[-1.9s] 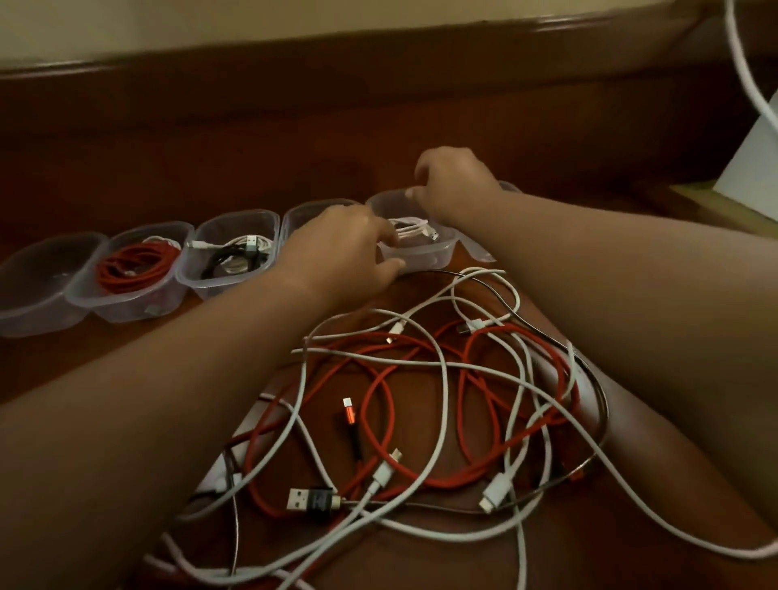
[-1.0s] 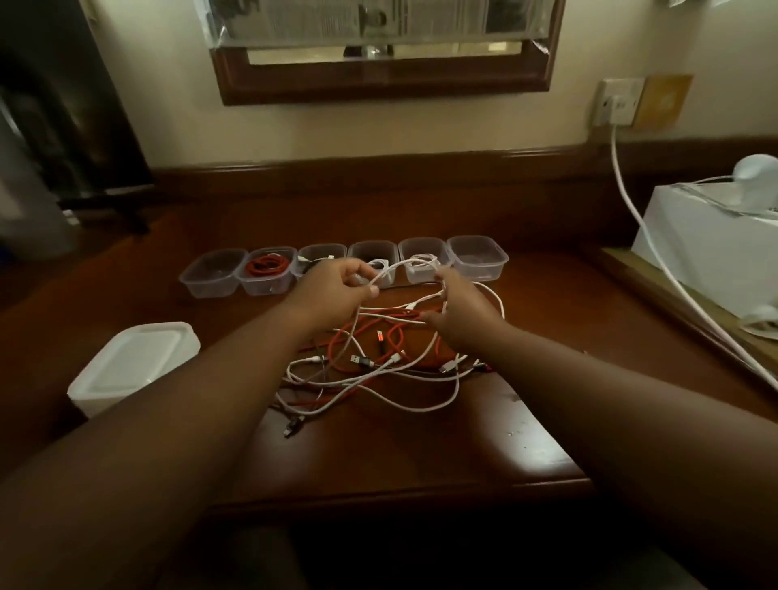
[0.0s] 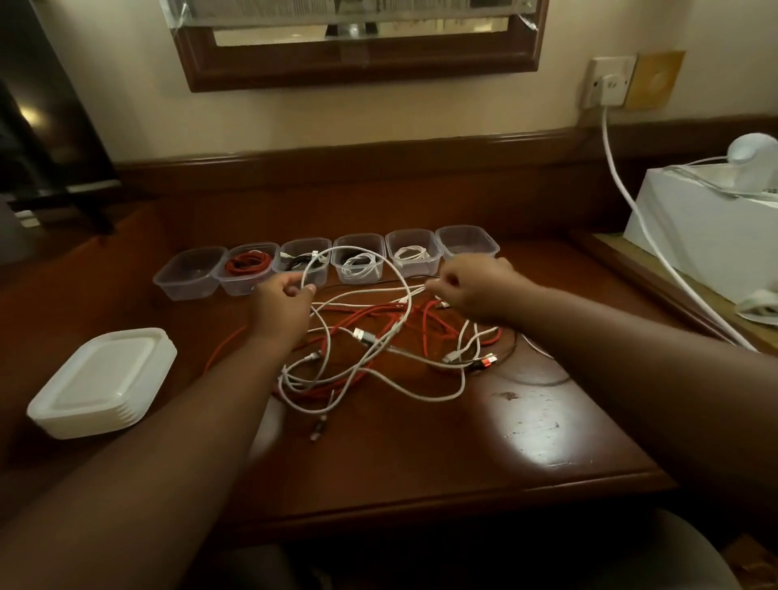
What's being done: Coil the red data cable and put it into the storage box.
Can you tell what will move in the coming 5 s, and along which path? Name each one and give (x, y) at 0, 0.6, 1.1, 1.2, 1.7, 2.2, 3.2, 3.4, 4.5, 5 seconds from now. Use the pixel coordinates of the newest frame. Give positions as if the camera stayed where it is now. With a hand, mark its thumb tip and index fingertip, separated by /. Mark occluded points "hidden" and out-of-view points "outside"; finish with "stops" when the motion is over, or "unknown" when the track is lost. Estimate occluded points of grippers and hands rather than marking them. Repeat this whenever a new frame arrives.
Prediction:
long red data cable: (407, 326) (417, 314) (427, 277) (429, 271) (398, 291) (418, 256) (391, 251) (400, 234) (412, 246) (399, 239)
white data cable: (353, 328) (315, 343) stops
left hand: (309, 285)/(307, 279) (381, 273)/(385, 251) (426, 292)/(428, 307) (422, 296)/(421, 316) (403, 221)/(407, 241) (404, 278)/(416, 297) (387, 214)/(394, 225) (391, 210)/(402, 226) (400, 243)/(398, 262) (385, 193)/(363, 207)
right hand: (423, 281)/(447, 300) (414, 234)/(424, 255) (472, 131)/(455, 150) (502, 101)/(475, 110) (395, 278)/(409, 268) (484, 103)/(459, 126) (400, 220)/(418, 203) (404, 230)/(416, 236) (458, 86)/(445, 111) (401, 233)/(403, 202)

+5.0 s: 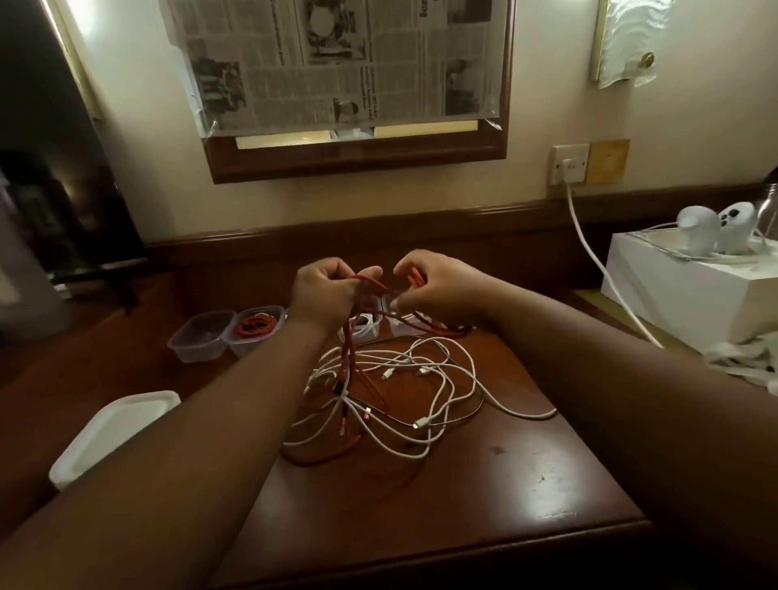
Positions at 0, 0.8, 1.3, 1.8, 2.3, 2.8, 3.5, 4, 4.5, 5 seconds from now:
long red data cable: (389, 310) (408, 280) (372, 301) (393, 284) (408, 261) (368, 286) (397, 302) (406, 291) (400, 285) (372, 304)
left hand: (376, 271)/(358, 284) (372, 289)/(375, 315) (347, 249)/(330, 261) (365, 258)/(373, 284) (377, 319)/(379, 337) (346, 239)/(338, 254) (353, 270)/(346, 281) (356, 265)/(347, 265) (364, 285)/(356, 300) (376, 295)/(371, 303)
right hand: (390, 307)/(392, 279) (451, 182)/(443, 197) (388, 293)/(409, 278) (400, 220)/(400, 233) (427, 164)/(409, 183) (363, 270)/(370, 286) (413, 230)/(420, 253) (424, 232)/(428, 255) (395, 222)/(399, 235) (363, 261)/(364, 267)

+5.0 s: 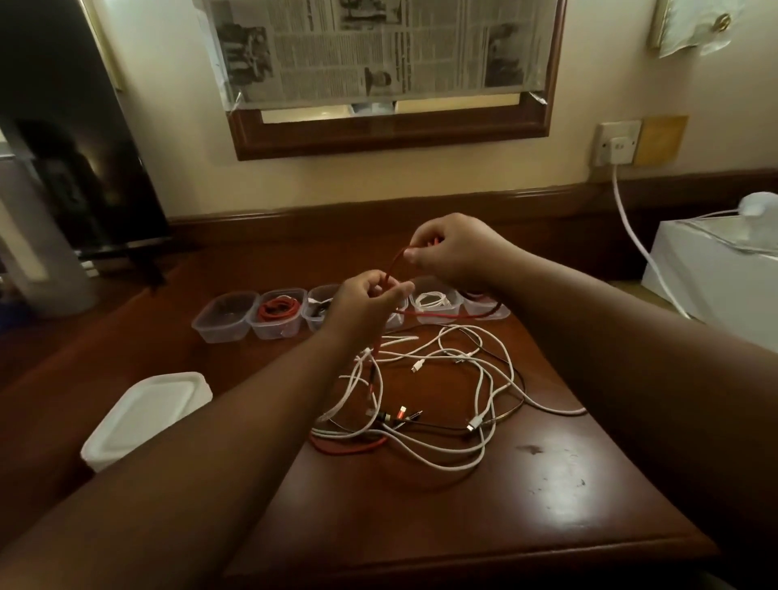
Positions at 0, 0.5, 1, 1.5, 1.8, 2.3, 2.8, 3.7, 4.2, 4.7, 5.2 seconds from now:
long red data cable: (407, 292) (436, 285) (450, 245) (479, 247) (472, 208) (479, 247) (460, 255) (465, 261) (465, 263) (477, 255) (486, 298)
left hand: (411, 283)/(405, 291) (403, 263)/(399, 252) (434, 178)/(432, 176) (430, 242)/(431, 223) (447, 182)/(439, 148) (462, 239)/(465, 221) (418, 228)/(438, 229) (327, 249)/(336, 240) (301, 241)/(320, 243) (310, 277)/(312, 277) (434, 268)/(444, 272)
right hand: (401, 247)/(401, 253) (440, 211)/(437, 234) (418, 252)/(428, 250) (468, 192)/(469, 217) (482, 146)/(477, 175) (458, 220)/(461, 230) (442, 260)/(446, 260) (480, 245)/(489, 271) (487, 254)/(494, 274) (496, 254)/(501, 276) (464, 272)/(470, 292)

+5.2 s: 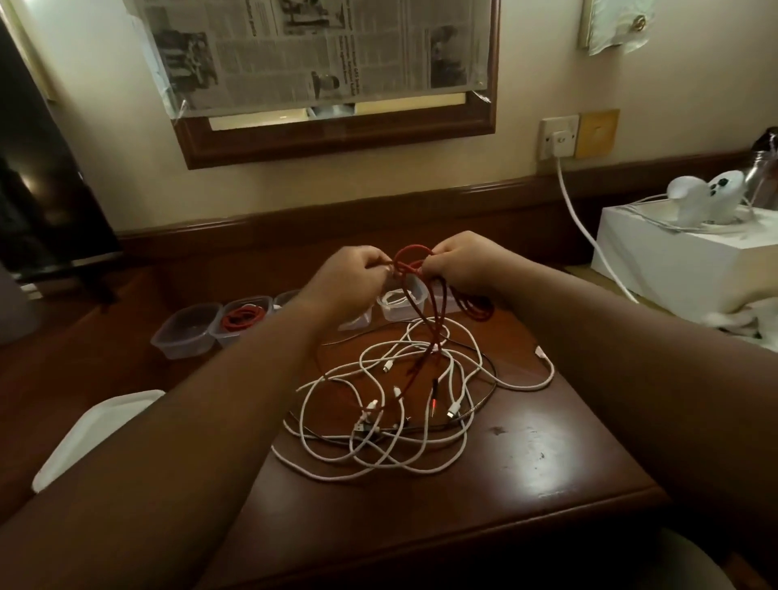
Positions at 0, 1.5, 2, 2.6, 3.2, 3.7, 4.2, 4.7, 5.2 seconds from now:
long red data cable: (440, 290) (430, 230) (450, 260) (464, 282) (433, 293) (404, 325) (435, 268) (428, 333) (451, 373)
left hand: (388, 264)/(399, 268) (398, 219)/(420, 254) (429, 258)/(444, 272) (415, 323)/(406, 347) (387, 291)/(390, 279) (369, 270)/(375, 261) (400, 309)/(417, 277) (401, 342)/(410, 335) (427, 350)/(430, 363)
right hand: (417, 266)/(424, 285) (417, 172)/(416, 200) (425, 162)/(430, 210) (427, 233)/(426, 233) (415, 268)/(419, 286) (342, 269)/(353, 294) (435, 217)/(414, 227) (369, 310)/(385, 313) (400, 326)/(399, 353)

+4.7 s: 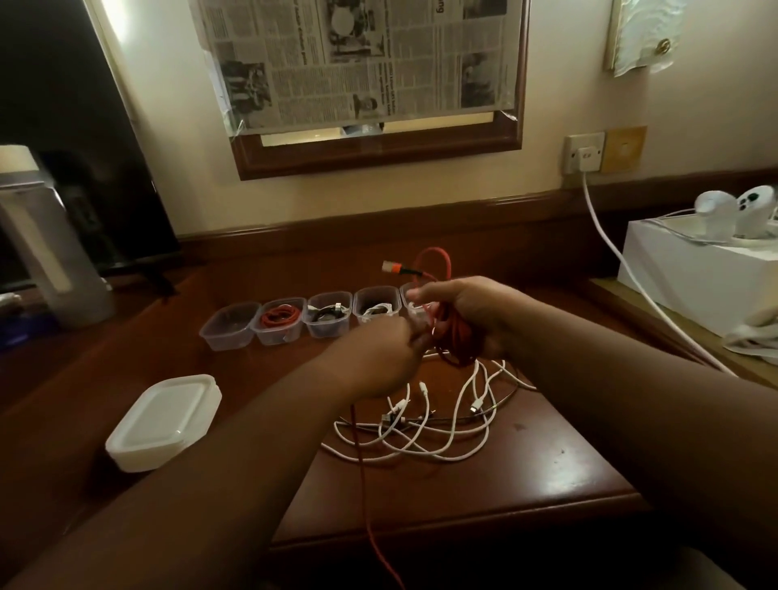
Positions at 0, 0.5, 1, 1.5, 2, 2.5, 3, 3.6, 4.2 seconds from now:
long red data cable: (455, 326) (475, 363) (507, 344) (473, 555) (383, 428) (396, 361) (396, 322) (402, 313) (419, 330)
left hand: (431, 333)/(438, 329) (454, 339)/(456, 351) (379, 356)/(376, 383) (382, 312)/(379, 317) (347, 255)/(360, 241) (405, 263)/(417, 310) (388, 300)/(398, 323) (401, 292)/(409, 293) (406, 325)/(408, 324)
right hand: (404, 301)/(416, 309) (430, 319)/(428, 344) (481, 320)/(473, 322) (439, 476)/(410, 459) (364, 376)/(361, 407) (394, 280)/(405, 325) (409, 232)/(421, 246) (415, 271)/(426, 280) (413, 307)/(426, 338)

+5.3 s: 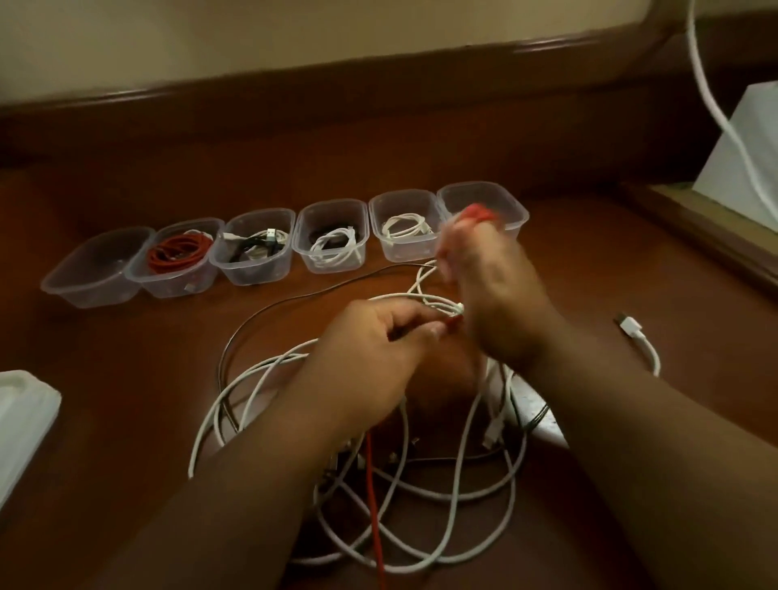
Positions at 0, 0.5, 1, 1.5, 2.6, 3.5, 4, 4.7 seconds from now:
long red data cable: (462, 274) (419, 291) (401, 314) (429, 350) (445, 303) (444, 320) (507, 242) (486, 249)
left hand: (438, 322)/(462, 329) (408, 287)/(428, 291) (445, 320)/(417, 316) (435, 313)/(395, 331) (412, 281)/(406, 295) (425, 324)/(408, 324) (436, 324)/(458, 323) (441, 321)/(459, 296)
right hand: (462, 206)/(439, 262) (515, 186)/(470, 237) (393, 249)/(411, 354) (403, 242)/(445, 360) (440, 202)/(442, 316) (413, 232)/(424, 355) (538, 173)/(488, 209) (538, 191)/(480, 196)

